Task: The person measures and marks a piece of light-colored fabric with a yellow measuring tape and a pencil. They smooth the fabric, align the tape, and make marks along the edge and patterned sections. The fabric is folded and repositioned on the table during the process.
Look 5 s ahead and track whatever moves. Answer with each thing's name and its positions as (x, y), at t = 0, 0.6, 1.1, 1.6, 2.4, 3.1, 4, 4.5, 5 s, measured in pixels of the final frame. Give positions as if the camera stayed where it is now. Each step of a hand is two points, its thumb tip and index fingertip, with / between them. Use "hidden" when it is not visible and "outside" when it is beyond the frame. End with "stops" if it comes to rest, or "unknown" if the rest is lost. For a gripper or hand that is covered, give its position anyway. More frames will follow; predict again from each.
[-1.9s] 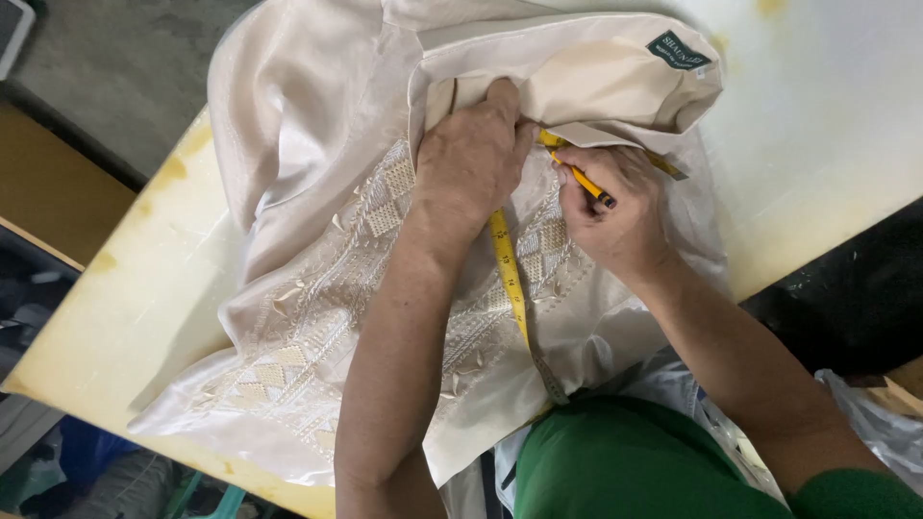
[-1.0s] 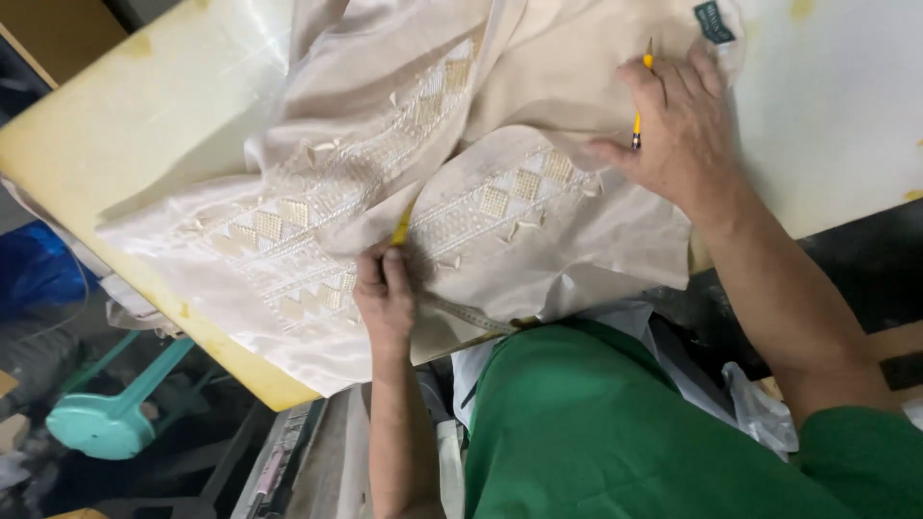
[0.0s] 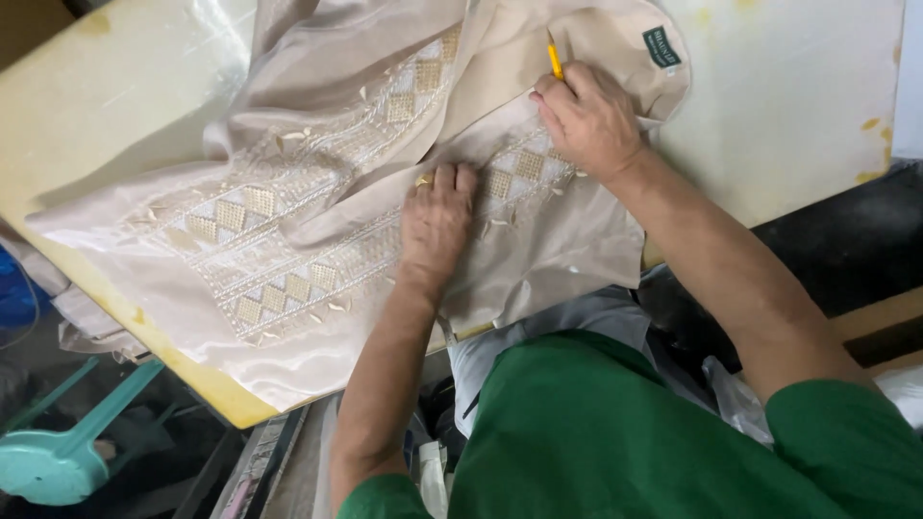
cream embroidered shirt: (411, 156) (404, 170) (407, 163) (407, 163) (410, 163) (391, 172) stops
yellow measuring tape: (424, 182) (508, 116) (515, 101) (520, 103) (521, 95) (527, 85) (496, 102) stops
yellow pencil: (555, 61) (564, 65) (559, 88) (553, 195) (548, 113) (546, 97) (540, 99) (564, 103) (534, 122)
left hand: (458, 187)/(460, 171) (500, 124)/(480, 140) (506, 113)/(492, 126) (513, 112)/(500, 131) (511, 106)/(500, 128) (515, 102)/(501, 123) (487, 121)/(470, 131) (477, 121)/(472, 122) (482, 123)/(463, 124)
right hand: (534, 94)/(544, 87) (530, 122)/(553, 73) (532, 121)/(556, 89) (542, 201)/(535, 197) (545, 124)/(537, 109) (545, 110)/(538, 97) (540, 115)/(532, 99) (547, 138)/(540, 89) (526, 127)/(516, 120)

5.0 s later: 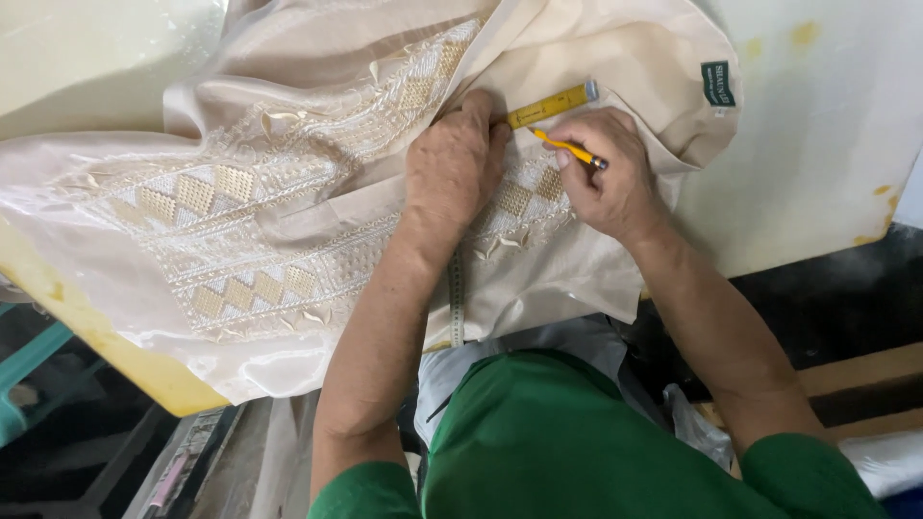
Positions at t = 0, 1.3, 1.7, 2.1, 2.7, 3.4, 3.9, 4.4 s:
yellow measuring tape: (525, 114) (503, 78) (503, 79) (504, 80) (432, 177) (466, 155) (467, 152) (438, 162)
yellow pencil: (571, 148) (571, 151) (573, 152) (566, 154) (571, 175) (523, 176) (522, 171) (515, 178)
left hand: (505, 129)/(483, 127) (486, 105)/(475, 119) (490, 102)/(474, 116) (488, 105)/(475, 115) (409, 196)/(413, 195) (441, 177)/(438, 186) (444, 171)/(435, 177) (411, 178)/(397, 184)
right hand: (562, 152)/(551, 142) (553, 149)/(548, 142) (555, 148)/(550, 143) (542, 147)/(546, 141) (552, 175)/(537, 145) (511, 185)/(499, 158) (508, 185)/(498, 154) (500, 188)/(497, 154)

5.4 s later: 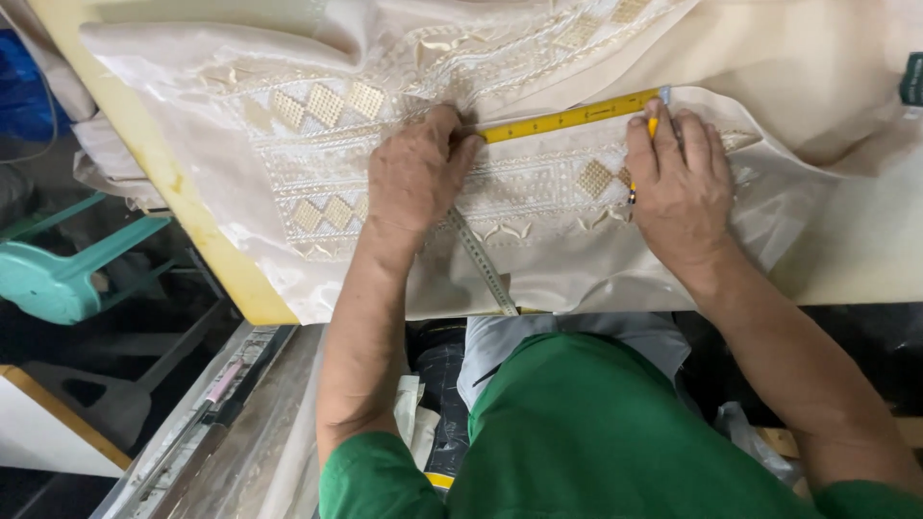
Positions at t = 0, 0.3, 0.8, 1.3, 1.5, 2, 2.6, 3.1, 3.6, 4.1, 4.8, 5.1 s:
yellow measuring tape: (512, 131) (486, 130) (479, 135) (476, 135) (473, 134) (599, 116) (598, 112) (587, 109) (584, 109) (585, 109) (583, 108) (577, 100)
yellow pencil: (645, 150) (641, 150) (636, 154) (642, 158) (643, 154) (638, 153) (647, 147) (647, 146) (663, 174) (616, 157) stops
left hand: (481, 143)/(459, 141) (444, 135)/(437, 134) (433, 136)/(430, 144) (435, 132)/(436, 142) (437, 134)/(438, 139) (571, 135)/(574, 102) (571, 126)/(541, 132) (564, 123)/(545, 126) (559, 120)/(535, 123) (557, 115)/(539, 123) (558, 117)/(538, 122) (554, 106)/(535, 118)
right hand: (631, 149)/(637, 115) (633, 135)/(633, 123) (621, 151)/(627, 127) (637, 145)/(636, 130) (630, 149)/(636, 129) (622, 155)/(630, 127) (636, 153)/(638, 124) (632, 149)/(639, 114) (649, 149)/(661, 106) (593, 148)/(589, 131) stops

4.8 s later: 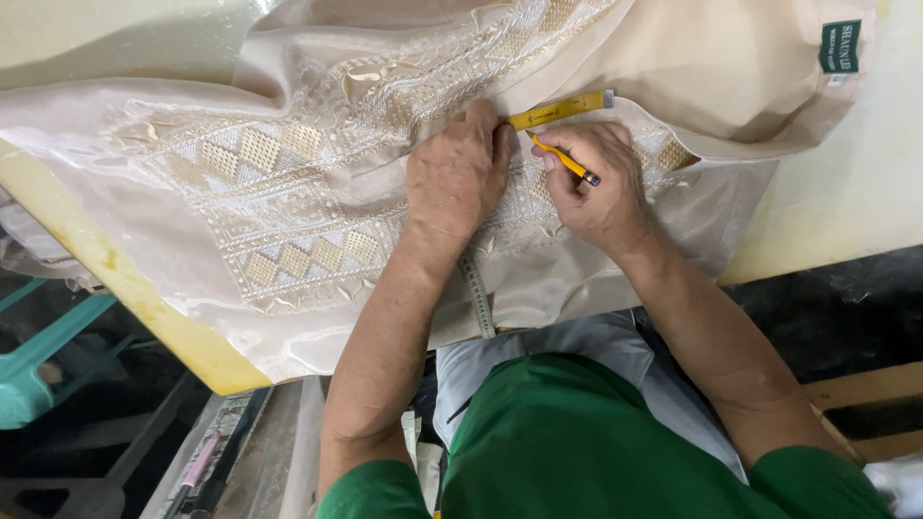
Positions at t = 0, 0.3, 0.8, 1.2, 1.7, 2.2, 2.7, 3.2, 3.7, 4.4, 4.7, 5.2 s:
yellow measuring tape: (529, 117) (522, 109) (520, 107) (510, 121) (456, 146) (451, 146) (447, 144) (447, 146) (447, 145) (431, 127) (421, 121) (423, 122)
yellow pencil: (567, 160) (566, 158) (566, 157) (570, 205) (524, 185) (521, 184) (518, 182) (527, 202) (484, 187) (479, 188) (478, 187) (472, 181)
left hand: (506, 129)/(488, 138) (501, 119)/(483, 133) (498, 117)/(488, 126) (486, 132)/(485, 135) (422, 158)/(423, 168) (416, 155)/(417, 169) (432, 159)/(409, 170) (425, 154)/(411, 166) (419, 153)/(405, 161) (410, 144)/(406, 158) (393, 137)/(398, 151) (396, 140)/(399, 153)
right hand: (546, 153)/(538, 136) (551, 154)/(543, 140) (544, 146)/(538, 131) (546, 188)/(529, 150) (511, 193)/(499, 155) (506, 186)/(498, 152) (505, 185)/(499, 153) (500, 191)/(495, 143) (463, 181)/(451, 167) (457, 180)/(444, 166) (457, 180)/(445, 165) (447, 171)/(445, 159)

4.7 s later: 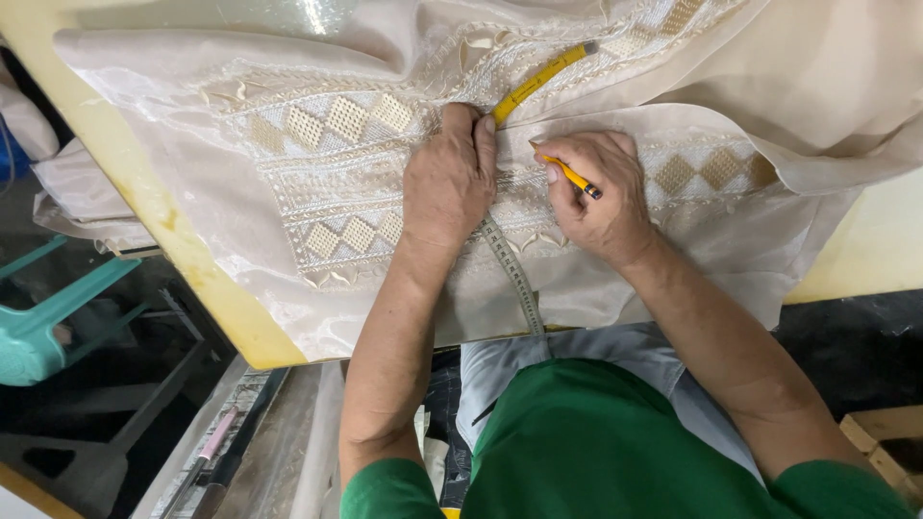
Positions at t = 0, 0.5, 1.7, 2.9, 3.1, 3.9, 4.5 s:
yellow measuring tape: (511, 101) (514, 102) (531, 127) (534, 128) (534, 128) (533, 128) (528, 118)
yellow pencil: (570, 173) (562, 166) (565, 179) (590, 174) stops
left hand: (481, 115)/(479, 131) (486, 117)/(481, 133) (514, 134)/(491, 140) (504, 132)/(489, 142) (504, 131)/(487, 140) (505, 128)/(488, 140) (502, 121)/(486, 137)
right hand: (549, 163)/(537, 147) (537, 154)/(536, 141) (541, 181)/(537, 144) (569, 163)/(561, 147) (565, 162)/(559, 148) (562, 159)/(557, 146) (561, 156)/(556, 143)

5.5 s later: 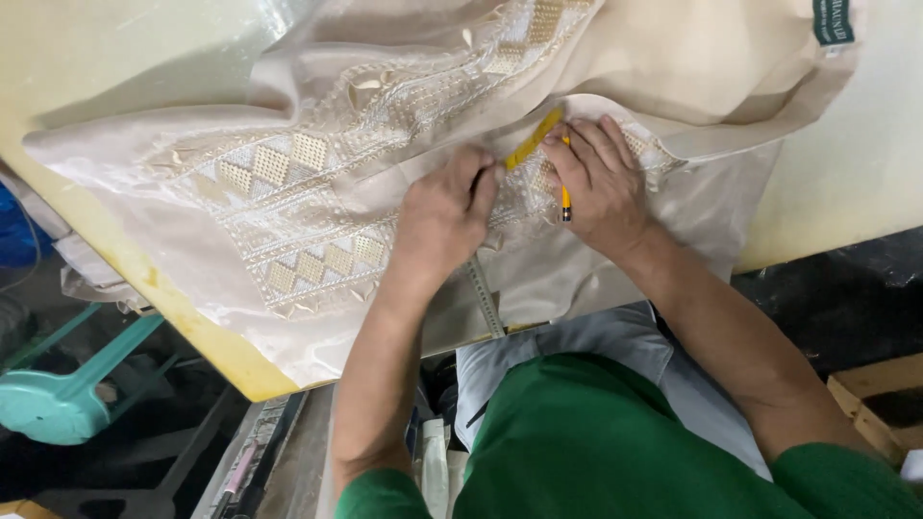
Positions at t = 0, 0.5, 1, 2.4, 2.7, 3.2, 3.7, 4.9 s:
cream embroidered shirt: (430, 141) (430, 141) (430, 141) (430, 141) (430, 141) (430, 141) (430, 141) (453, 143)
yellow measuring tape: (519, 153) (526, 117) (531, 113) (530, 113) (532, 112) (519, 99) (523, 101) (605, 77)
yellow pencil: (565, 180) (565, 162) (570, 159) (580, 153) (579, 152) (579, 148) (623, 195) (673, 91)
left hand: (505, 174)/(495, 169) (503, 124)/(492, 134) (507, 120)/(488, 133) (510, 123)/(491, 136) (507, 121)/(493, 137) (489, 111)/(484, 123) (504, 117)/(484, 128) (582, 93)/(557, 107)
right hand: (546, 173)/(542, 137) (542, 160)/(541, 126) (557, 152)/(552, 126) (555, 142)/(548, 125) (555, 138)/(548, 123) (554, 136)/(549, 123) (605, 185)/(587, 158) (662, 85)/(645, 73)

